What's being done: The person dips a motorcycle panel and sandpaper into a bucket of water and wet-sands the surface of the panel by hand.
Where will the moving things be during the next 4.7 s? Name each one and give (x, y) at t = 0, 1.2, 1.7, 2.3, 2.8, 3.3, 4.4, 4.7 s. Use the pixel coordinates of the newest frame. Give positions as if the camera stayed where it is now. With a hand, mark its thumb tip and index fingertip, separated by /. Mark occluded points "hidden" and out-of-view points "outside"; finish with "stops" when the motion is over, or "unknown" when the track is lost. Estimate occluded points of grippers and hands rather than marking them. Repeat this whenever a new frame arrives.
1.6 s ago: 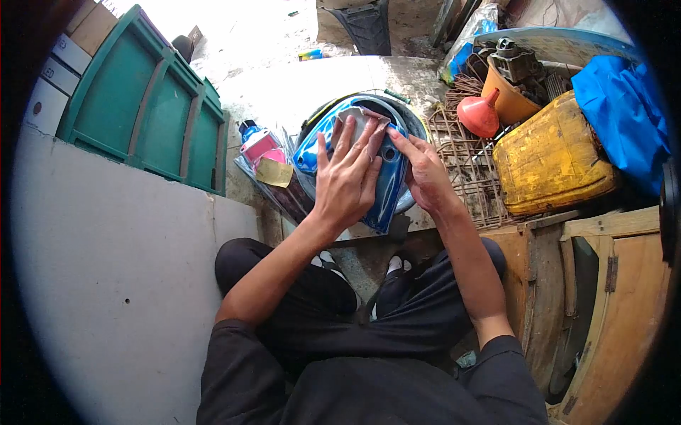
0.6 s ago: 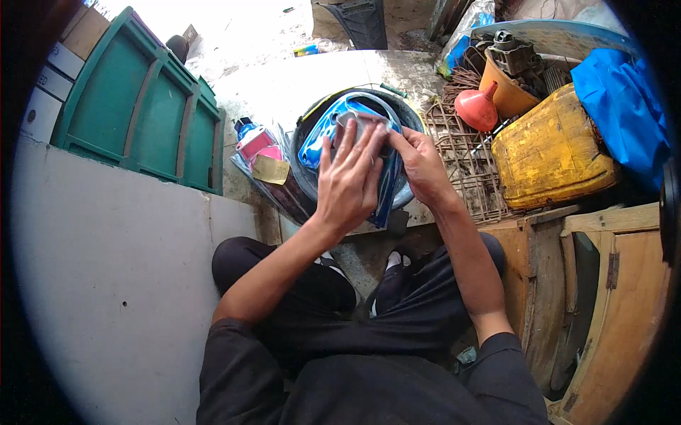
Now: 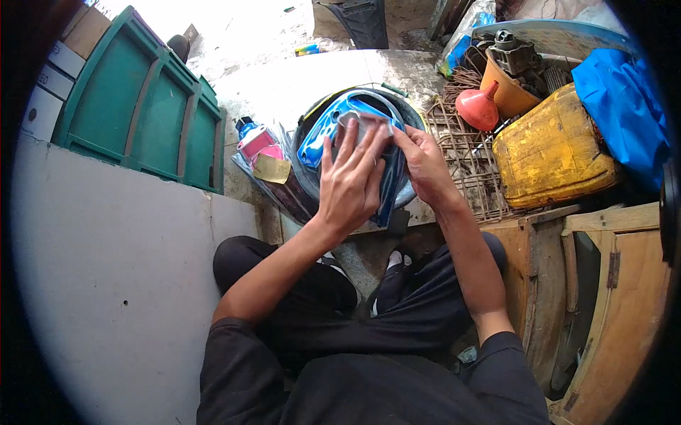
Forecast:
blue motorcycle panel: (362, 151) (363, 138) (363, 152) (380, 171) (379, 170) (378, 169) (372, 120) (380, 126)
piece of sandpaper: (362, 131) (348, 117) (355, 139) (333, 131) (337, 138) (338, 139) (342, 135) (353, 140)
left hand: (377, 160)/(383, 126) (367, 149)/(371, 116) (365, 151)/(368, 130) (341, 140)/(340, 125) (343, 149)/(343, 134) (342, 149)/(343, 136) (358, 149)/(359, 130) (383, 172)/(379, 131)
right hand: (391, 125)/(374, 125) (380, 142)/(369, 128) (372, 141)/(363, 134) (377, 144)/(383, 147) (384, 139)/(387, 141) (372, 141)/(386, 140) (381, 121)/(381, 117) (397, 128)/(380, 125)

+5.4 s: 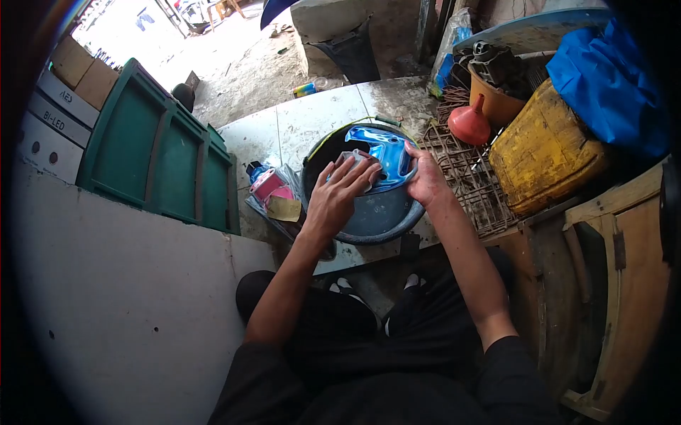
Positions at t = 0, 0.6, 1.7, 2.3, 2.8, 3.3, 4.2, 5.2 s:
blue motorcycle panel: (390, 159) (392, 145) (376, 166) (356, 178) (362, 177) (363, 179) (387, 154) (371, 160)
piece of sandpaper: (360, 167) (357, 167) (351, 161) (357, 174) (347, 173) (348, 173) (357, 169) (344, 171)
left hand: (352, 187)/(379, 166) (380, 210)/(376, 164) (365, 177)/(362, 156) (376, 193)/(377, 169) (367, 186)/(364, 163) (371, 192)/(370, 168) (375, 190)/(370, 165) (375, 190)/(351, 159)
right hand: (405, 138)/(391, 140) (413, 132)/(395, 131) (384, 159)/(372, 155) (378, 172)/(363, 167) (377, 171)/(362, 164) (377, 172)/(363, 166) (413, 149)/(386, 146) (398, 156)/(372, 158)

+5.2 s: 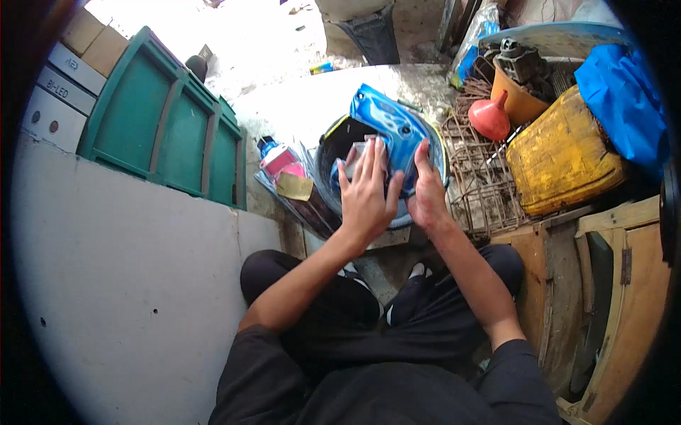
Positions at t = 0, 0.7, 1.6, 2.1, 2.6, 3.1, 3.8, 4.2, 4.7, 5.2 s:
blue motorcycle panel: (396, 143) (400, 138) (414, 143) (418, 141) (428, 143) (430, 142) (425, 147) (418, 148) stops
piece of sandpaper: (367, 152) (344, 141) (356, 137) (370, 133) (380, 148) (357, 138) (362, 135) (408, 169) (404, 163) (396, 155)
left hand: (398, 174)/(375, 140) (359, 147)/(354, 131) (375, 155)/(374, 132) (388, 159)/(386, 133) (399, 171)/(394, 139) (346, 141)/(360, 128) (385, 156)/(378, 130) (418, 201)/(427, 173) (417, 191)/(424, 168) (409, 182)/(415, 159)
right hand: (425, 141)/(396, 141) (427, 141)/(406, 146) (455, 135)/(423, 126) (459, 133)/(423, 119) (477, 130)/(435, 115) (481, 129)/(439, 115) (473, 139)/(431, 125) (462, 148)/(425, 133) stops

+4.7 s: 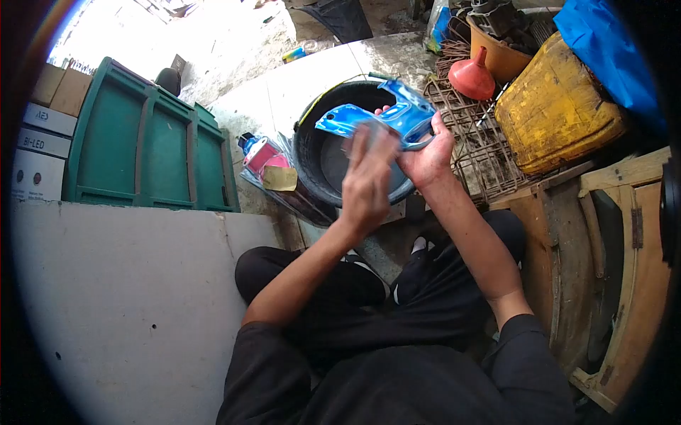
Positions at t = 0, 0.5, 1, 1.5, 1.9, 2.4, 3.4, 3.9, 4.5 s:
blue motorcycle panel: (392, 120) (393, 119) (379, 115) (377, 125) (374, 127) (374, 131) (360, 136) (363, 134) (365, 127)
piece of sandpaper: (373, 138) (364, 131) (383, 140) (336, 115) (329, 122) (329, 128) (373, 142) (377, 152) (363, 140)
left hand: (392, 166)/(397, 141) (383, 157)/(387, 132) (399, 174)/(407, 150) (349, 128)/(351, 110) (346, 133)/(342, 115) (355, 141)/(338, 119) (383, 162)/(380, 136) (389, 175)/(386, 150) (372, 159)/(370, 135)
right hand: (440, 113)/(393, 105) (438, 112)/(397, 102) (422, 121)/(381, 118) (416, 118)/(378, 112) (400, 118)/(369, 117) (405, 111)/(383, 118) (397, 126)/(370, 140) (400, 126)/(376, 137) (408, 120)/(380, 124)

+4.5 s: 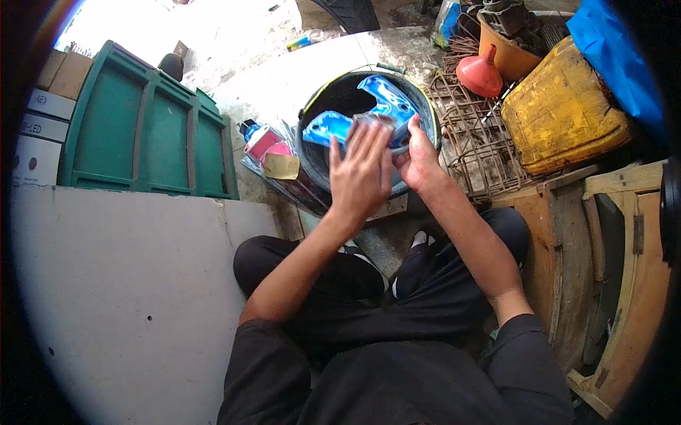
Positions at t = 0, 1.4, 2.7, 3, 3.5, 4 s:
blue motorcycle panel: (372, 117) (391, 107) (387, 111) (387, 113) (387, 111) (399, 110)
piece of sandpaper: (371, 130) (319, 105) (323, 105) (327, 105) (345, 110) (360, 118)
left hand: (381, 149)/(379, 124) (351, 115)/(331, 92) (354, 134)/(348, 100) (349, 133)/(344, 98) (364, 137)/(371, 106) (369, 155)/(385, 123)
right hand: (417, 112)/(388, 114) (431, 94)/(407, 94) (428, 98)/(406, 101) (428, 99)/(406, 102) (423, 101)/(405, 104) (434, 99)/(412, 101)

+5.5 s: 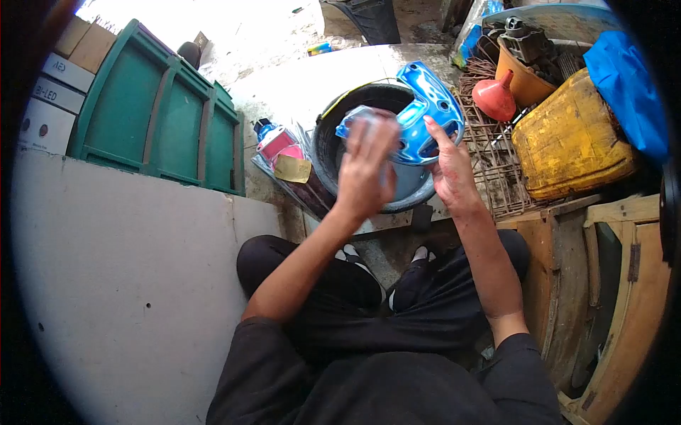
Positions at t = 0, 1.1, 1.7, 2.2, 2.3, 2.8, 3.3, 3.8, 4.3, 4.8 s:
blue motorcycle panel: (418, 125) (409, 120) (404, 120) (406, 118) (405, 120) (389, 118) (395, 111) (385, 118) (386, 117) (385, 134)
piece of sandpaper: (371, 123) (360, 127) (364, 138) (359, 132) (370, 139) (360, 144) (371, 132) (373, 135) (377, 142) (348, 134)
left hand: (384, 166)/(394, 125) (374, 168)/(377, 122) (380, 172)/(377, 129) (378, 146)/(376, 123) (388, 155)/(386, 133) (380, 155)/(372, 137) (380, 143)/(377, 127) (386, 152)/(376, 125) (376, 144)/(377, 130) (332, 116)/(348, 113)
right hand: (428, 120)/(429, 113) (424, 118)/(416, 128) (405, 129)/(403, 141) (412, 122)/(412, 141) (404, 126)/(404, 144) (390, 135)/(392, 139) (397, 132)/(393, 134) (404, 134)/(391, 144) (398, 130)/(389, 139) (413, 121)/(407, 157)

